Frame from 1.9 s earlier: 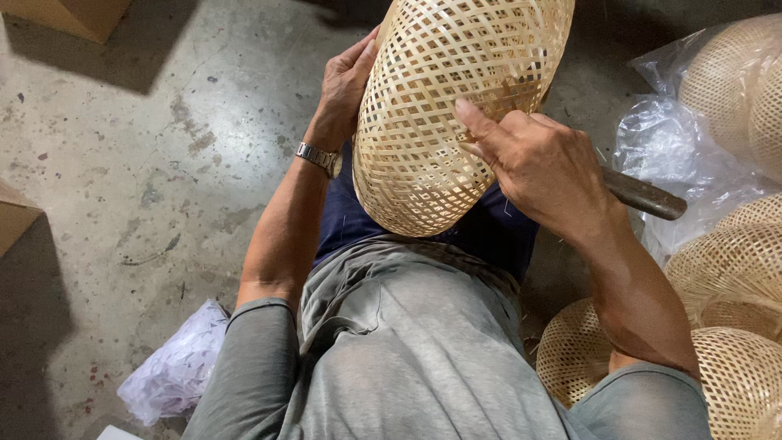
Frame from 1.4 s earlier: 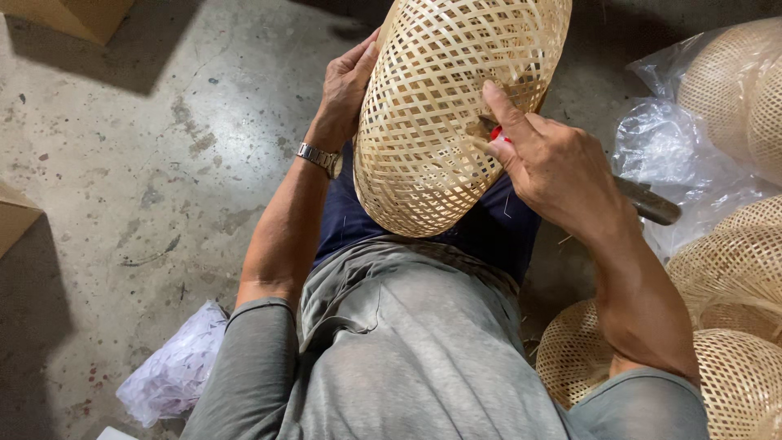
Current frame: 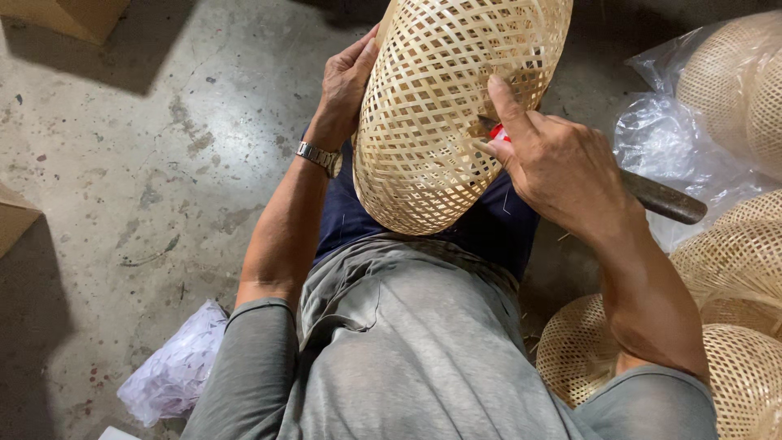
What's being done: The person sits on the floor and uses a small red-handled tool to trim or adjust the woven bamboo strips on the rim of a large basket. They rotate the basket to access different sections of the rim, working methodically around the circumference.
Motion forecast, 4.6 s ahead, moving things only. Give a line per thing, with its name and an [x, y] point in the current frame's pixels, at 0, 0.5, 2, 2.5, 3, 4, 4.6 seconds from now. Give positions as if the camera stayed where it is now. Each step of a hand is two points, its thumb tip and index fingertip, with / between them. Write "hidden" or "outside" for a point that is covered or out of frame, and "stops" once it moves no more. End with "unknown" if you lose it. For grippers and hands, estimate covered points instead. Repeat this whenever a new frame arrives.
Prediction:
woven bamboo basket: [450, 104] [451, 103] [449, 108] [445, 107] [442, 104] [441, 82] [432, 95]
red cutting tool with long dark handle: [502, 134] [494, 133] [728, 196] [610, 149] [643, 151] [545, 83] [527, 84]
left hand: [371, 45]/[385, 25] [373, 48]/[385, 28] [364, 43]/[378, 24] [360, 41]/[376, 22] [357, 39]/[372, 22] [347, 61]/[356, 37] [351, 65]/[361, 53]
right hand: [487, 150]/[502, 77] [481, 147]/[489, 72] [634, 64]/[658, 6] [541, 165]/[584, 103] [603, 139]/[602, 144] [532, 69]/[522, 90] [507, 74]/[511, 95]

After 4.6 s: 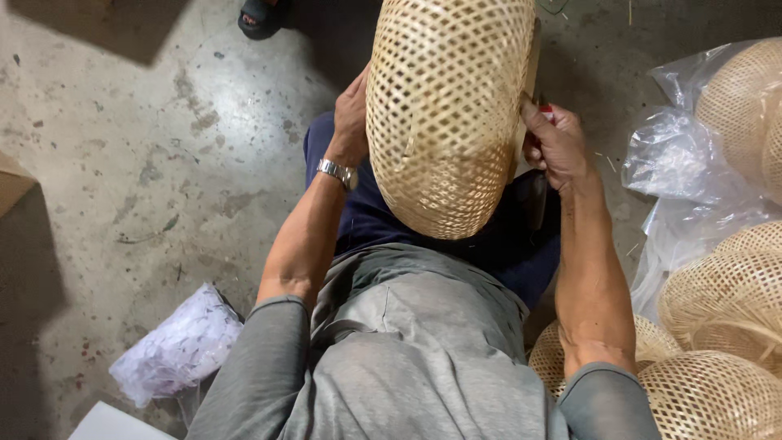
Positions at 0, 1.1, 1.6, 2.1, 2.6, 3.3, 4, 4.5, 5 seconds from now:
woven bamboo basket: [450, 112] [470, 116] [479, 117] [471, 115] [470, 116] [465, 114] stops
red cutting tool with long dark handle: [545, 115] [563, 126] [607, 134] [551, 110] [544, 105] [534, 127] [523, 122] [618, 195] [559, 118]
left hand: [371, 74]/[382, 62] [386, 93]/[410, 93] [395, 99]/[413, 89] [401, 102]/[418, 96] [401, 104]/[418, 97] [413, 98]/[424, 82] [418, 101]/[424, 81] [422, 100]/[429, 81] [426, 98]/[434, 82]
right hand: [527, 103]/[529, 124] [553, 109]/[541, 130] [580, 116]/[577, 129] [504, 113]/[518, 94] [496, 106]/[510, 91] [528, 132]/[537, 96] [510, 131]/[527, 83] [509, 125]/[511, 89] [546, 119]/[576, 68]

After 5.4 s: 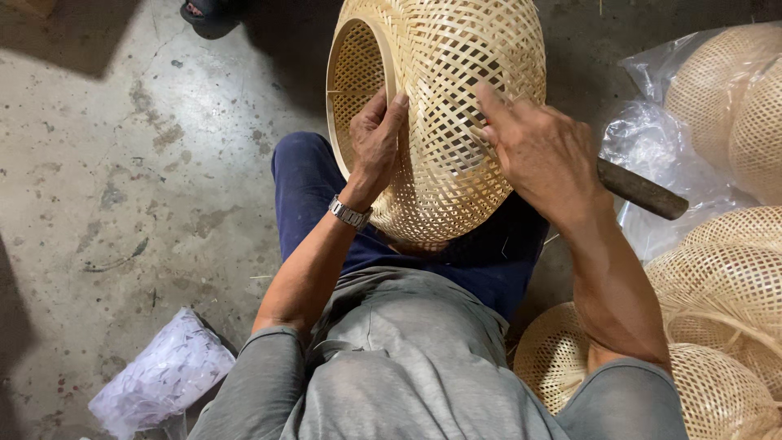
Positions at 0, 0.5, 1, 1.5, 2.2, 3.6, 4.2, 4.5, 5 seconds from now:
red cutting tool with long dark handle: [617, 181] [577, 113] [555, 132] [509, 141] [500, 146] [546, 153] [508, 141] [591, 119] [540, 140]
left hand: [398, 98]/[404, 77] [366, 76]/[386, 71] [360, 80]/[382, 77] [378, 95]/[397, 84] [379, 95]/[397, 85] [373, 67]/[396, 68] [375, 79]/[397, 77] [358, 65]/[380, 66] [357, 59]/[379, 66]
right hand: [479, 134]/[482, 82] [558, 94]/[549, 113] [535, 114]/[528, 130] [480, 133]/[492, 122] [478, 135]/[490, 124] [504, 139]/[516, 123] [465, 141]/[484, 120] [558, 103]/[562, 103] [521, 128]/[505, 131]

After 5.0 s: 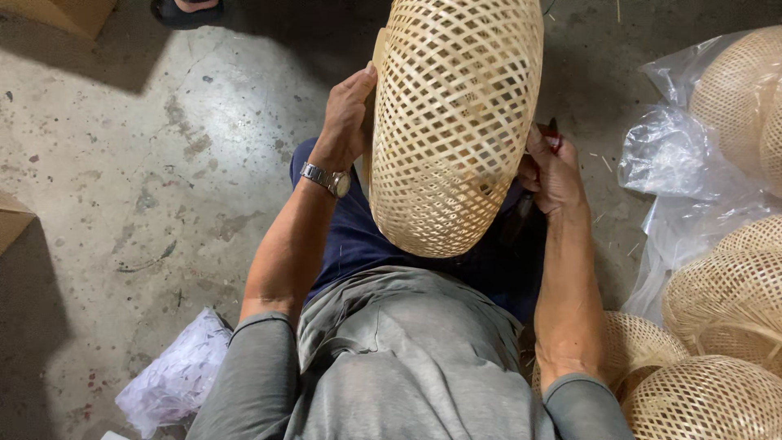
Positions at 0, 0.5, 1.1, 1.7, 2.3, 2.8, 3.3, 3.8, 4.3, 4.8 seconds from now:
woven bamboo basket: [455, 122] [470, 126] [466, 131] [462, 128] [466, 138] stops
red cutting tool with long dark handle: [553, 142] [574, 150] [551, 111] [576, 144] [568, 144] [570, 136] [566, 143] [547, 176] [570, 134] [558, 148]
left hand: [370, 66]/[391, 73] [384, 108]/[400, 95] [392, 112]/[404, 97] [376, 76]/[397, 74] [384, 99]/[404, 86] [387, 89]/[403, 75] [386, 79]/[397, 60] [390, 62]/[405, 48] [389, 107]/[405, 93] [385, 95]/[400, 84]
right hand: [533, 129]/[517, 133] [557, 128]/[544, 144] [501, 137]/[515, 102] [557, 126]/[549, 143] [551, 137]/[543, 140] [559, 129]/[543, 140] [551, 138]/[538, 143] [549, 139]/[532, 127] [554, 122]/[548, 129] [549, 137]/[539, 143]

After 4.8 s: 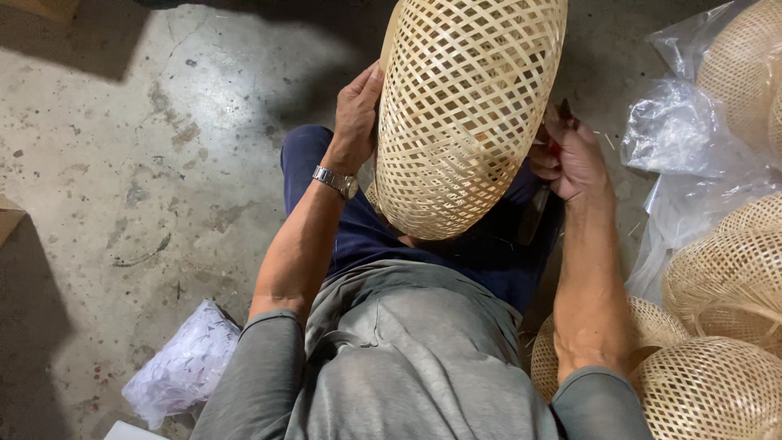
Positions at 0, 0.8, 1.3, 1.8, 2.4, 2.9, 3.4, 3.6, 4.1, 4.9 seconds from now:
woven bamboo basket: [464, 112] [468, 120] [469, 101] [457, 98] [456, 99] [465, 98] [474, 103] [475, 103] [477, 105] [469, 96]
red cutting tool with long dark handle: [563, 125] [559, 133] [570, 139] [529, 129] [519, 134] [583, 123] [555, 127] [545, 132] [530, 139] [606, 129]
left hand: [377, 71]/[393, 58] [384, 64]/[399, 49] [390, 58]/[399, 33] [393, 61]/[394, 32] [395, 66]/[395, 35] [387, 55]/[393, 26] [397, 47]/[410, 18] [400, 46]/[412, 16] [403, 47]/[417, 20] [374, 39]/[393, 19]
right hand: [553, 113]/[543, 119] [557, 107]/[540, 114] [533, 118]/[537, 113] [495, 119]/[509, 105] [484, 122]/[496, 106] [536, 115]/[540, 95] [530, 134]/[521, 109] [529, 137]/[524, 117] [524, 147]/[529, 123] [584, 110]/[577, 114]

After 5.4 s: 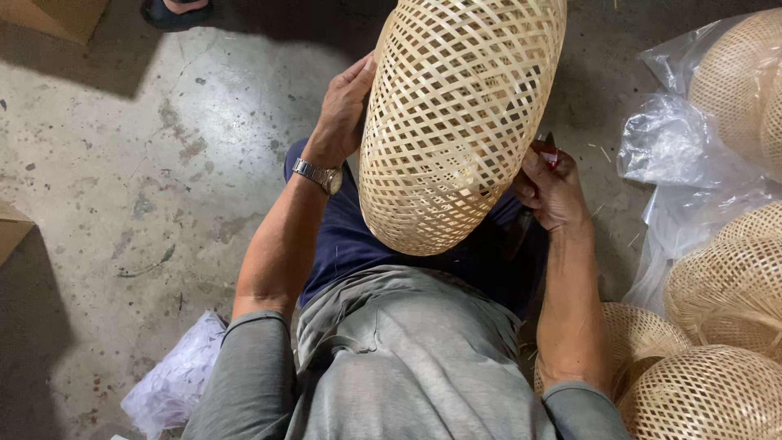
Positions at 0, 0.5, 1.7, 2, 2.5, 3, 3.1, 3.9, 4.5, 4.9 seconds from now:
woven bamboo basket: [457, 122] [462, 132] [470, 130] [459, 123] [459, 126] [461, 127] [461, 127] [455, 119] [444, 131] [457, 133]
red cutting tool with long dark handle: [550, 156] [562, 146] [583, 129] [595, 137] [544, 120] [525, 134] [524, 134] [594, 135] [538, 147] [556, 136]
left hand: [369, 62]/[390, 47] [379, 67]/[400, 65] [382, 87]/[402, 76] [377, 84]/[393, 72] [382, 86]/[396, 74] [383, 87]/[400, 77] [383, 87]/[401, 76] [366, 69]/[388, 64] [368, 65]/[386, 68] [370, 76]/[384, 106]
right hand: [531, 153]/[521, 156] [546, 134]/[530, 143] [571, 103]/[555, 120] [546, 119]/[550, 104] [518, 132]/[514, 104] [513, 142]/[510, 124] [512, 142]/[509, 125] [573, 118]/[572, 123] [510, 142]/[509, 146] [533, 130]/[524, 131]

